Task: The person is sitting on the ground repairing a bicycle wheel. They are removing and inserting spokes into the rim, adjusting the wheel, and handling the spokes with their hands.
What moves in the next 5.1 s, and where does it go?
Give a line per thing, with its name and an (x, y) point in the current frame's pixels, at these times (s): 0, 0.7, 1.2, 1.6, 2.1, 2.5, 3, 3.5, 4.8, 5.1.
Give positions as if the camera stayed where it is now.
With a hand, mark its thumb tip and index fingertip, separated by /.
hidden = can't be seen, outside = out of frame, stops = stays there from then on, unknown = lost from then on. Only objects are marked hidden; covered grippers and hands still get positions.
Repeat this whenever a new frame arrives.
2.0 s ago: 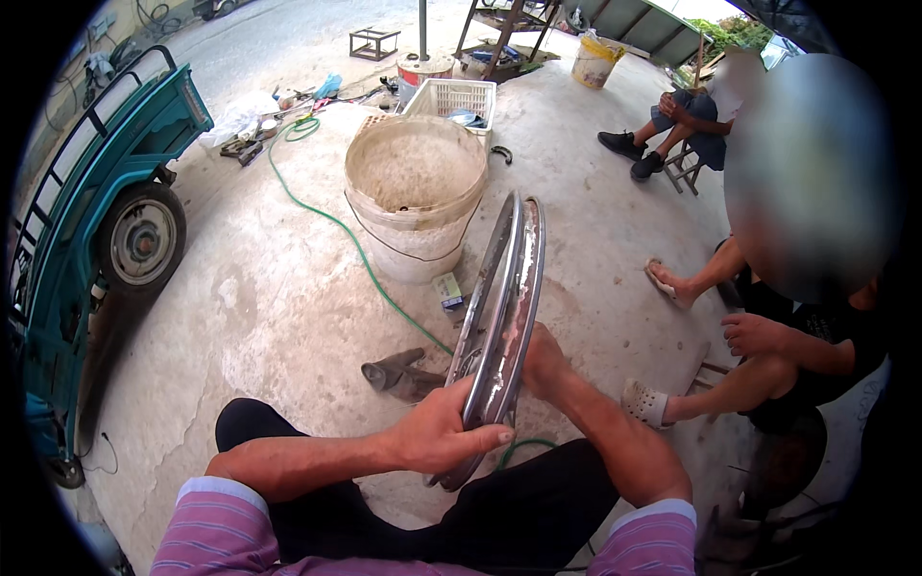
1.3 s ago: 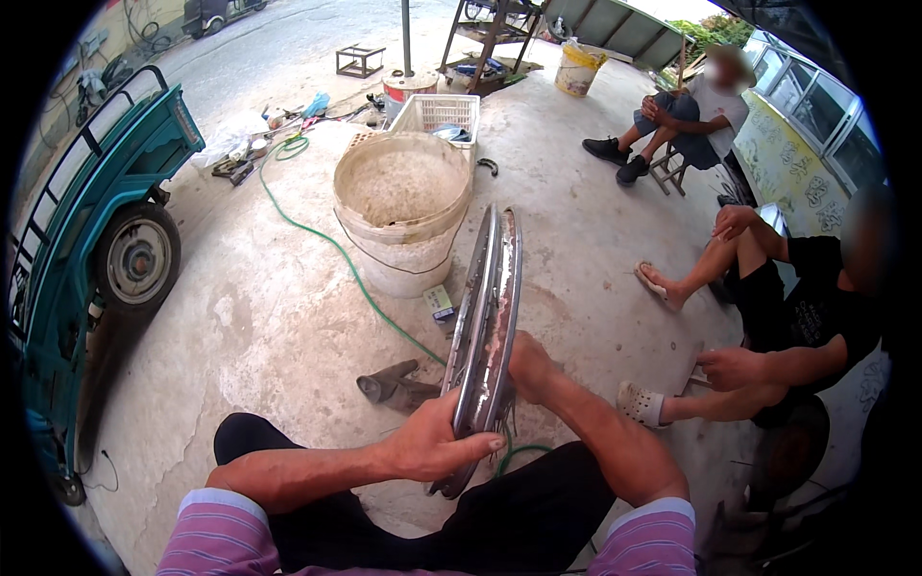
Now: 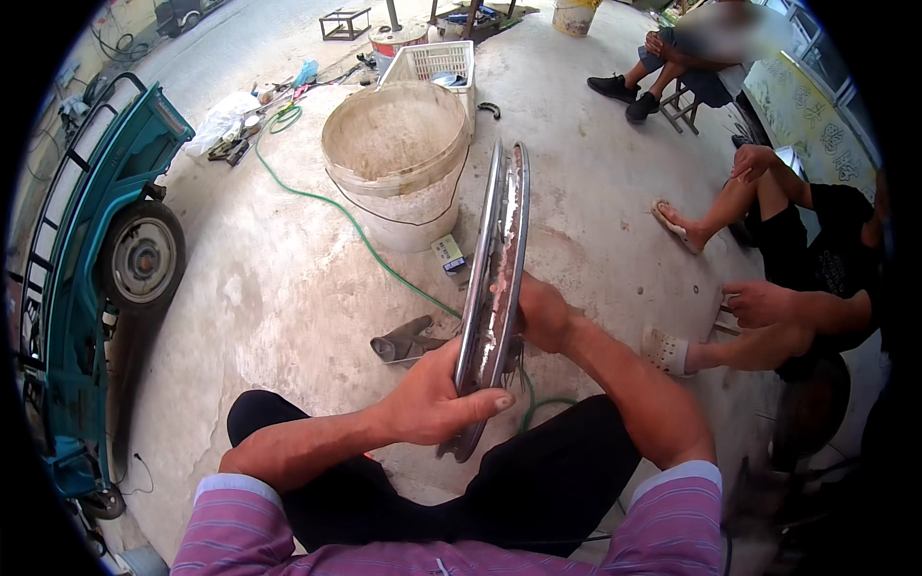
metal wheel rim with hub and spokes: (490, 300) (495, 296) (495, 301) (496, 304) (482, 301) (475, 302) (476, 296) (474, 295) (619, 320) (639, 323)
left hand: (507, 403)/(503, 363) (509, 410)/(501, 377) (513, 420)/(506, 382) (515, 424)/(510, 389) (493, 413)/(492, 373) (492, 417)/(487, 378) (485, 400)/(484, 360) (486, 398)/(483, 358) (509, 279)/(505, 281) (494, 336)/(496, 330)
right hand: (502, 265)/(493, 298) (503, 264)/(487, 297) (508, 263)/(494, 297) (512, 257)/(496, 286) (510, 227)/(475, 286) (507, 232)/(475, 293) (513, 223)/(477, 272) (511, 225)/(481, 275) (698, 272)/(667, 302) (714, 286)/(681, 318)

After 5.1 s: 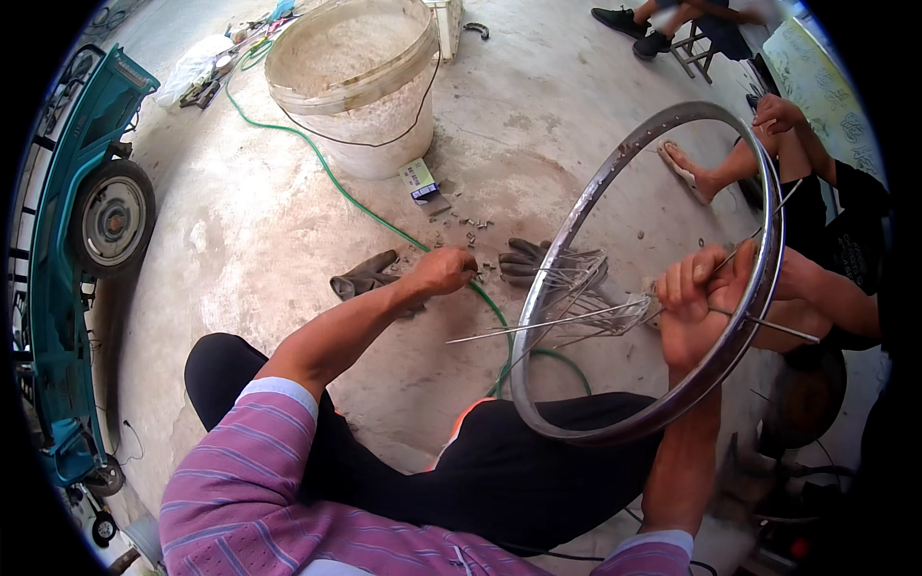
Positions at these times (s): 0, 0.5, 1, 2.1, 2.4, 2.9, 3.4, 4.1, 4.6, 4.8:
metal wheel rim with hub and spokes: (648, 281) (633, 295) (600, 260) (605, 243) (605, 247) (608, 261) (582, 267) (569, 252) (572, 259) (555, 247)
left hand: (471, 275)/(474, 269) (473, 276)/(478, 269) (460, 242)/(465, 233) (473, 222)/(475, 216) (455, 241)/(457, 235) (449, 259)/(452, 255) (432, 240)/(434, 237) (453, 242)/(451, 238) (444, 229)/(442, 226) (425, 178)/(421, 181)
right hand: (749, 248)/(704, 283) (755, 245)/(701, 284) (724, 219)/(674, 264) (730, 209)/(677, 255) (735, 207)/(681, 254) (723, 203)/(679, 259) (686, 190)/(646, 235) (586, 198)/(573, 228) (591, 202)/(580, 224) (580, 184)/(568, 199)

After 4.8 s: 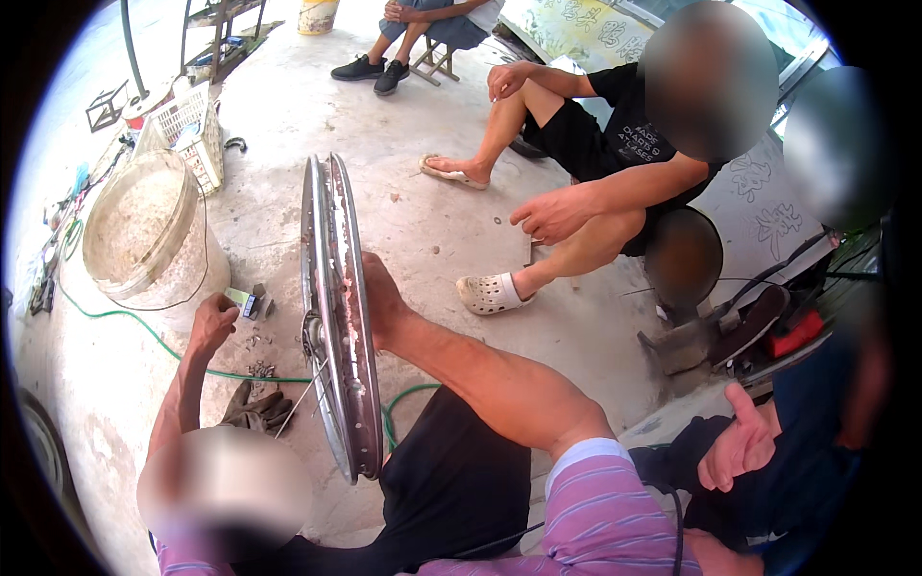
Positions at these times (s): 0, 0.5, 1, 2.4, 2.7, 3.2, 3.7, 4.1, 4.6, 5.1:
metal wheel rim with hub and spokes: (340, 317) (336, 333) (331, 335) (322, 339) (327, 341) (333, 331) (329, 330) (329, 330) (325, 335) (323, 337)
small metal spoke nipple: hidden hidden (298, 243) (317, 254) hidden hidden hidden hidden hidden hidden
left hand: (239, 309)/(238, 312) (265, 267)/(278, 242) (284, 251)/(293, 230) (305, 275)/(304, 255) (303, 279)/(316, 231) (284, 289)/(297, 216) (294, 319)/(300, 261) (349, 518)/(373, 477) (331, 477)/(339, 428) (327, 473)/(333, 425)
right hand: (334, 261)/(331, 277) (333, 252)/(326, 256) (321, 274)/(325, 285) (323, 267)/(312, 271) (312, 263)/(307, 277) (315, 257)/(307, 278) (314, 258)/(309, 280) (317, 261)/(318, 279) (306, 259)/(312, 279) (312, 254)/(315, 289)

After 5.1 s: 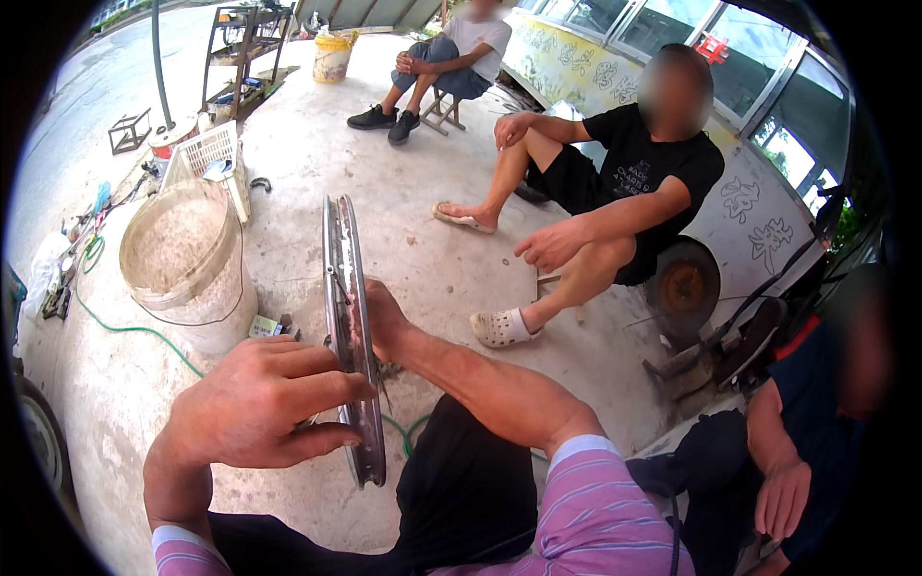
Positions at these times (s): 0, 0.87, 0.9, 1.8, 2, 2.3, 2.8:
metal wheel rim with hub and spokes: (353, 338) (353, 338) (353, 339) (340, 344) stops
left hand: (356, 439)/(365, 394) (355, 432)/(365, 387) (351, 430)/(364, 384) (337, 329)/(336, 263) (333, 300)/(322, 272) (320, 285)/(314, 275) (314, 296)/(318, 264)
right hand: (340, 276)/(341, 306) (337, 275)/(337, 305) (335, 277)/(335, 305) (340, 281)/(328, 295) (324, 290)/(315, 301) (313, 292)/(308, 306) (312, 292)/(307, 309)

